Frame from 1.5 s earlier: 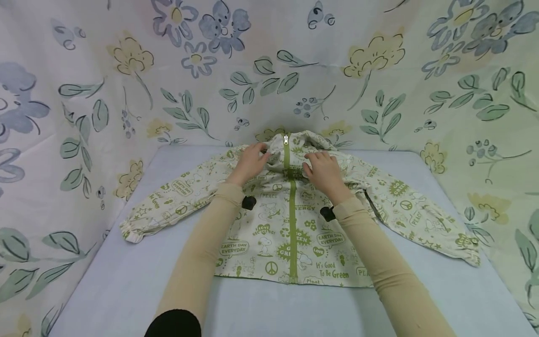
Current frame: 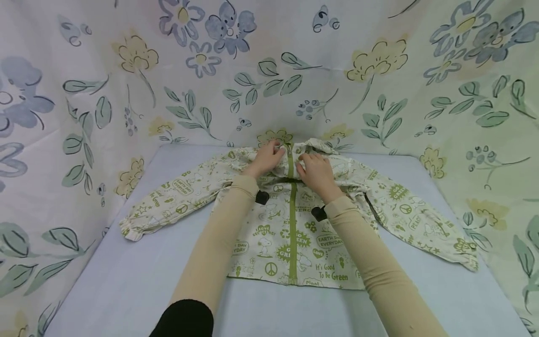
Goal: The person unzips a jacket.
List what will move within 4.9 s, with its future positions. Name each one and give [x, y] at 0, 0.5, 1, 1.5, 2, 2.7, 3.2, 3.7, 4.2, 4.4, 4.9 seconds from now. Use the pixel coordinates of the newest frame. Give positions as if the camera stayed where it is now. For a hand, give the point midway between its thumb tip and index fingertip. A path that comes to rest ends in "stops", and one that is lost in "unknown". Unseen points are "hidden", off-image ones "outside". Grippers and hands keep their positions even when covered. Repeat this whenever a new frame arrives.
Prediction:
left hand: [283, 145] [286, 157] [291, 153] [290, 152] [291, 154] [289, 148] [284, 143] [282, 139] [276, 134] [274, 132] [274, 128]
right hand: [297, 161] [296, 164] [296, 161] [293, 158] [293, 160] [291, 168] [289, 171] [289, 175] [290, 179] stops

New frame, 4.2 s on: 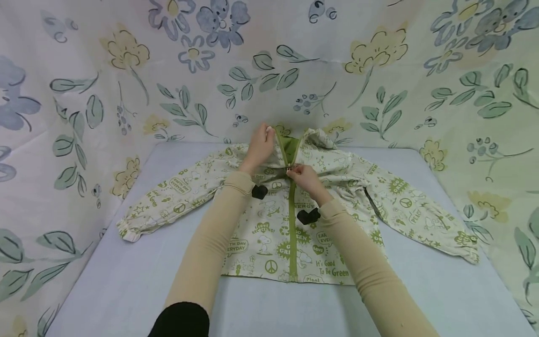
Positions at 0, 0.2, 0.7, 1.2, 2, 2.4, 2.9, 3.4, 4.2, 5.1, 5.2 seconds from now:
left hand: [273, 130] [271, 129] [270, 125] [269, 120] [266, 116] [263, 114] [256, 119] [289, 145] [288, 160] [287, 155] [284, 151]
right hand: [288, 176] [290, 176] [287, 178] [287, 181] [287, 182] [288, 180] [290, 178] [291, 171] [293, 165] [291, 166] [291, 169]

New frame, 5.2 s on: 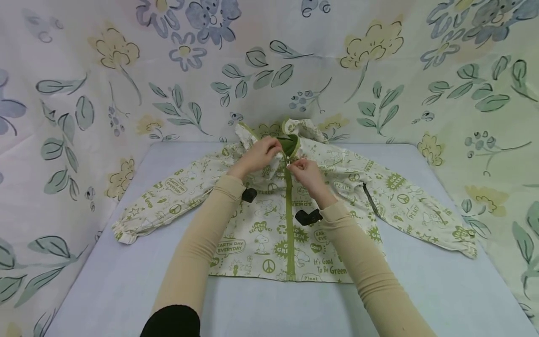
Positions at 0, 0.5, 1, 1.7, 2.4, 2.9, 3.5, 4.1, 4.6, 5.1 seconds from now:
left hand: [280, 149] [273, 139] [271, 134] [269, 131] [266, 129] [264, 128] [261, 127] [261, 131] [285, 155] [295, 194]
right hand: [287, 167] [289, 175] [289, 182] [290, 191] [290, 203] [291, 211] [291, 222] [293, 227] stops

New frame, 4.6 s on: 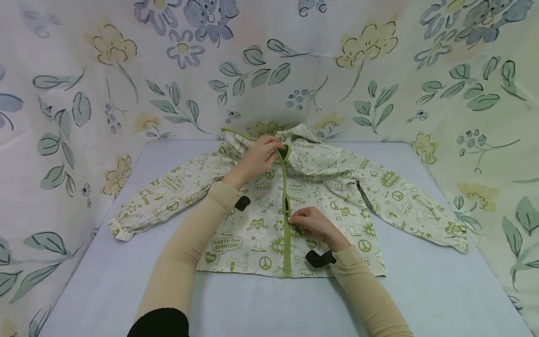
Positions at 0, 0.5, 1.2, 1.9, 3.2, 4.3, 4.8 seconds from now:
left hand: [282, 153] [292, 192] [276, 193] [278, 184] [274, 171] [272, 168] [272, 167]
right hand: [289, 223] [290, 223] [290, 222] [291, 222] [292, 238] [290, 253] [291, 251]

